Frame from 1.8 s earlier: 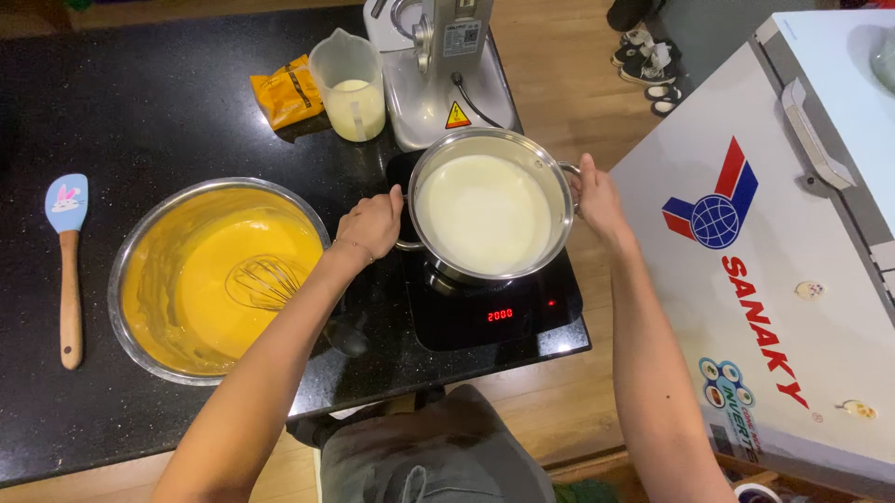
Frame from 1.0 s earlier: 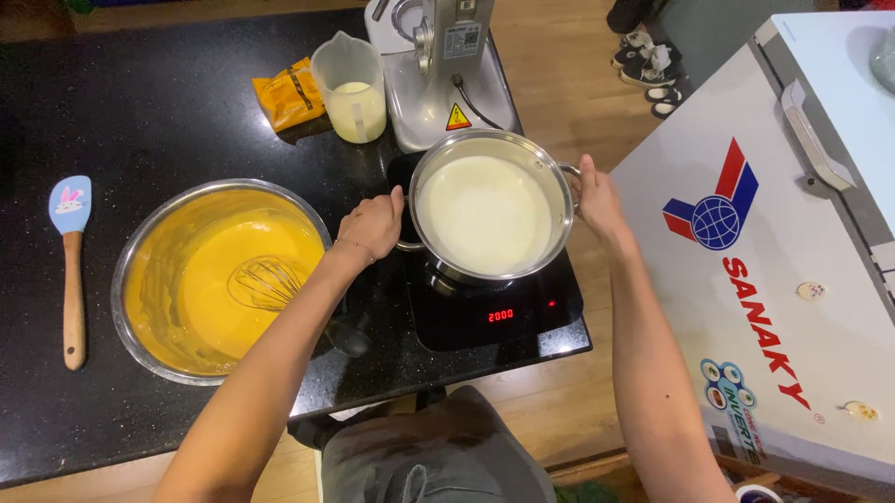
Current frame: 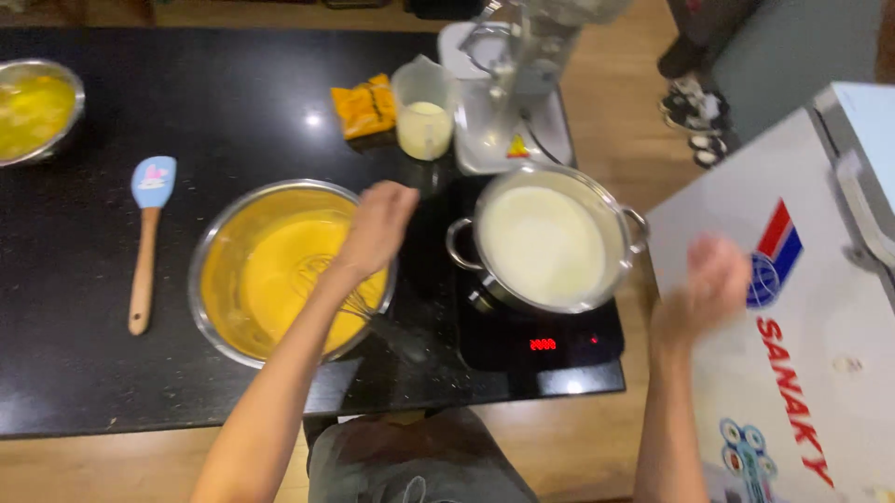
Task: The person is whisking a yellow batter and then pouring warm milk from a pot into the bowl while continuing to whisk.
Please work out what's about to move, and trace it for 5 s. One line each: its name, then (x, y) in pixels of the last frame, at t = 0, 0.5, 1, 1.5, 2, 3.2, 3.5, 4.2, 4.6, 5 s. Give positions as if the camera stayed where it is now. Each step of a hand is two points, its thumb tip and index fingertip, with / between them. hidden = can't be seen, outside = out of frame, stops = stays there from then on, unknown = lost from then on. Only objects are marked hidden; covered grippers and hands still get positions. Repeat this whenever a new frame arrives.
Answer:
wire whisk with black handle: (361, 307) (270, 246) (210, 246) (315, 203) (351, 220) (302, 206) (172, 211) (320, 268) (310, 255) (298, 162)
steel bowl of yellow batter: (292, 272) (306, 271) (317, 258) (324, 265) (321, 263) (321, 264) (319, 262) (309, 261) (310, 262) (319, 260)
left hand: (410, 192)/(407, 200) (200, 231)/(225, 223) (208, 222)/(234, 213) (222, 222)/(243, 218) (220, 222)/(243, 218) (213, 224)/(243, 219) (208, 224)/(239, 217) (214, 224)/(229, 217) stops
right hand: (721, 254)/(698, 249) (308, 216)/(310, 235) (218, 249)/(222, 260) (372, 177)/(365, 201) (371, 208)/(369, 227) (343, 166)/(342, 176) (199, 212)/(197, 223) (379, 240)/(366, 264) (365, 224)/(357, 259) (327, 121)/(326, 136)

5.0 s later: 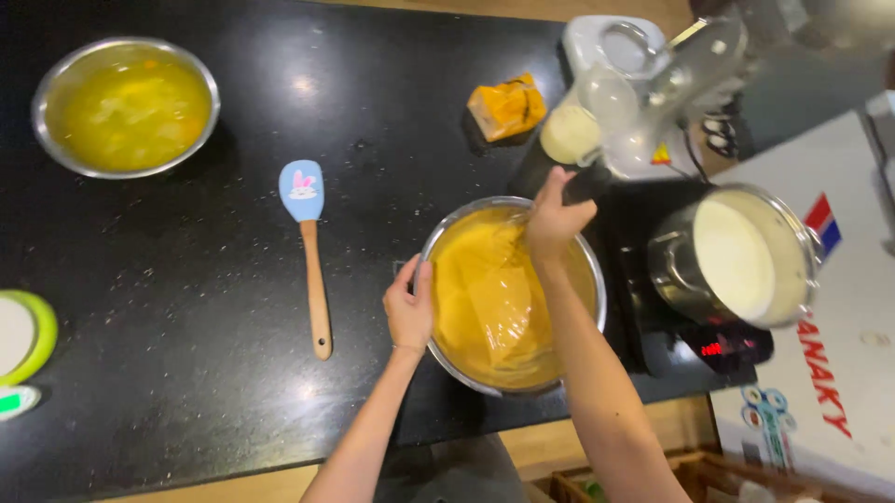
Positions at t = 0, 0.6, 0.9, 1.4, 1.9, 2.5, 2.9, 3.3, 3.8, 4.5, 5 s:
wire whisk with black handle: (545, 214) (511, 314) (497, 263) (612, 304) (620, 328) (613, 320) (497, 261) (580, 288) (487, 331) (542, 287) (460, 248)
steel bowl of yellow batter: (512, 295) (508, 293) (510, 294) (508, 300) (508, 302) (503, 303) (495, 313) (498, 312) (497, 304) (508, 299) (508, 302)
left hand: (425, 265)/(419, 258) (397, 261)/(425, 255) (403, 263)/(426, 257) (425, 270)/(426, 262) (425, 272)/(426, 264) (427, 274)/(427, 266) (424, 282)/(425, 279) (423, 280)/(431, 284) (415, 272)/(425, 284) (415, 266)/(424, 271) (398, 270)/(426, 265)
right hand: (558, 168)/(551, 183) (492, 312)/(516, 324) (493, 248)/(493, 257) (639, 266)/(640, 287) (660, 295)/(645, 315) (603, 296)/(604, 326) (479, 245)/(479, 262) (571, 279)/(579, 280) (456, 333)/(465, 341) (541, 257)/(542, 274) (430, 230)/(438, 252)

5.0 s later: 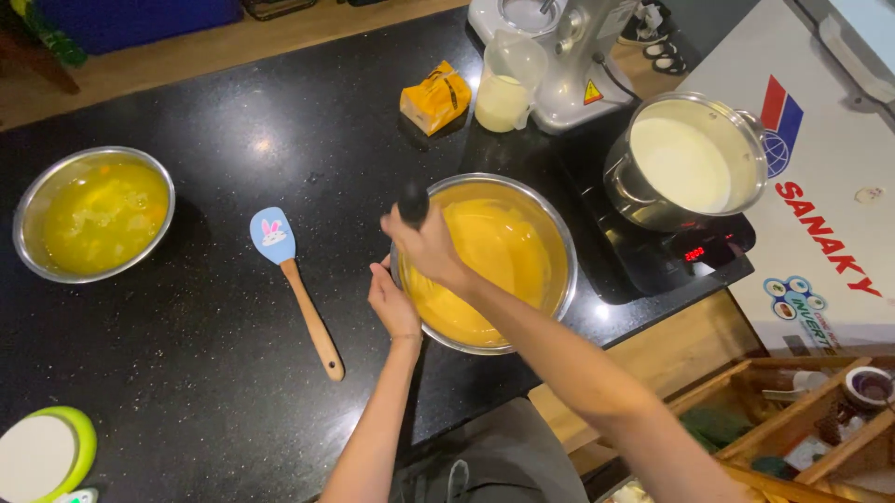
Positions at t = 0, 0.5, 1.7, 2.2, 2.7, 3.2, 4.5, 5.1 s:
wire whisk with black handle: (418, 224) (501, 170) (498, 305) (474, 201) (440, 215) (587, 256) (792, 223) (792, 223)
steel bowl of yellow batter: (484, 263) (482, 264) (484, 264) (480, 262) (484, 266) (483, 269) (571, 254) (571, 254)
left hand: (375, 265)/(401, 254) (402, 261)/(400, 256) (390, 265)/(401, 258) (374, 268)/(397, 257) (400, 260)/(400, 258) (396, 270)/(397, 267) (636, 210)/(625, 198) (633, 220)/(621, 208)
right hand: (387, 216)/(400, 234) (497, 125)/(500, 146) (491, 291)/(509, 306) (490, 158)/(500, 166) (452, 162)/(459, 174) (624, 216)/(622, 235) (791, 158)/(773, 167) (798, 157)/(779, 168)

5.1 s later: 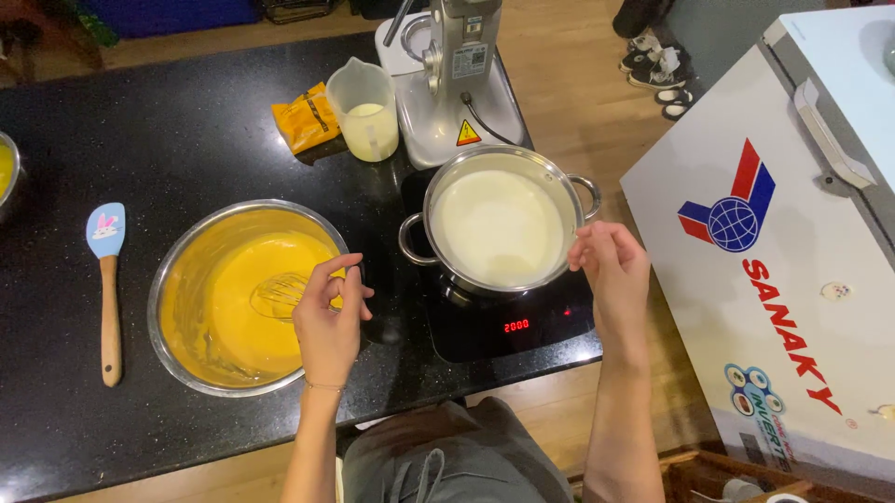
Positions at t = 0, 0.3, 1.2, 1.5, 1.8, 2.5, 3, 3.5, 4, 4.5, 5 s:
left hand: (356, 273)/(356, 257) (357, 273)/(359, 258) (354, 271)/(359, 257) (219, 335)/(219, 326) (211, 411)/(211, 414) (189, 373)/(180, 369) (396, 210)/(389, 202) (410, 198)/(398, 203) (413, 199)/(398, 205) stops
right hand: (597, 225)/(579, 235) (599, 229)/(581, 238) (605, 234)/(586, 243) (610, 236)/(591, 245) (615, 240)/(597, 248) (601, 289)/(611, 283) (571, 295)/(590, 284) stops

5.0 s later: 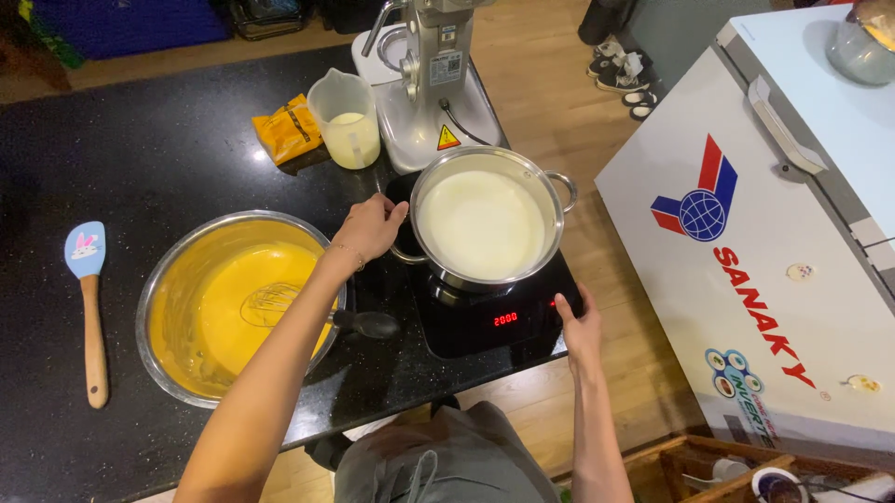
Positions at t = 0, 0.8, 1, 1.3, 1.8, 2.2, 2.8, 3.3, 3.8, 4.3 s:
steel two-handled pot of milk: (485, 218) (481, 224) (480, 218) (424, 179) outside outside outside outside outside outside
wire whisk with black handle: (324, 316) (324, 316) (324, 316) (324, 316) (324, 316) (324, 316) (324, 316) (313, 333) (306, 337) (297, 332)
left hand: (406, 204)/(390, 213) (413, 216)/(409, 238) (406, 216)/(402, 240) (324, 181)/(342, 220) outside outside outside outside outside outside
right hand: (557, 296)/(575, 283) (579, 187)/(565, 210) (569, 176)/(555, 186) (550, 120)/(537, 131) (238, 126)/(243, 145) (207, 167)/(210, 177) (197, 204)/(223, 195) (323, 330)/(368, 340) (314, 343)/(353, 347) (327, 352)/(344, 336)

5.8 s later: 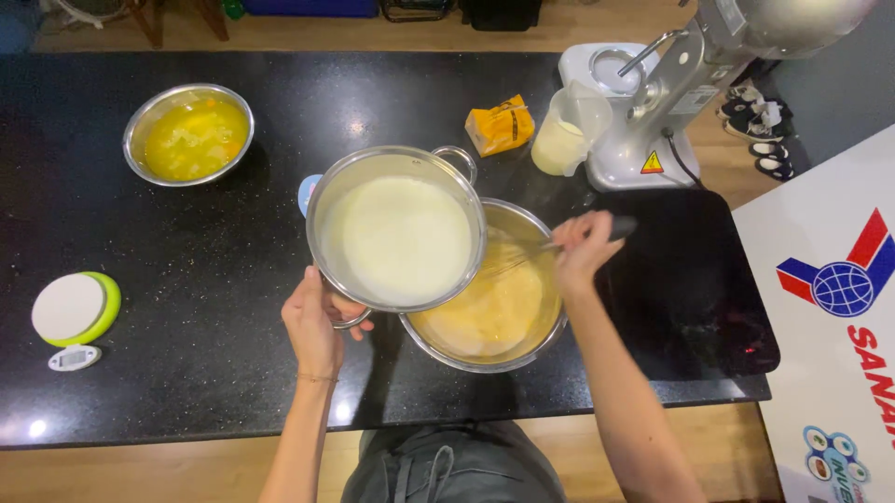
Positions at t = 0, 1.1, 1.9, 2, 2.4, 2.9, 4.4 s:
wire whisk with black handle: (538, 249) (544, 265) (531, 307) (531, 334) (509, 336) (501, 364) (503, 293)
left hand: (307, 271)/(349, 286) (316, 274)/(348, 290) (318, 273)/(343, 298) (317, 274)/(344, 298) (320, 277)/(345, 300) (325, 275)/(348, 297) (302, 286)/(339, 294)
right hand: (589, 212)/(587, 234) (594, 235)/(589, 262) (577, 286)/(576, 301) (557, 339)/(552, 340) (507, 379)/(512, 354) (497, 387)/(502, 369) (506, 313)/(509, 296)

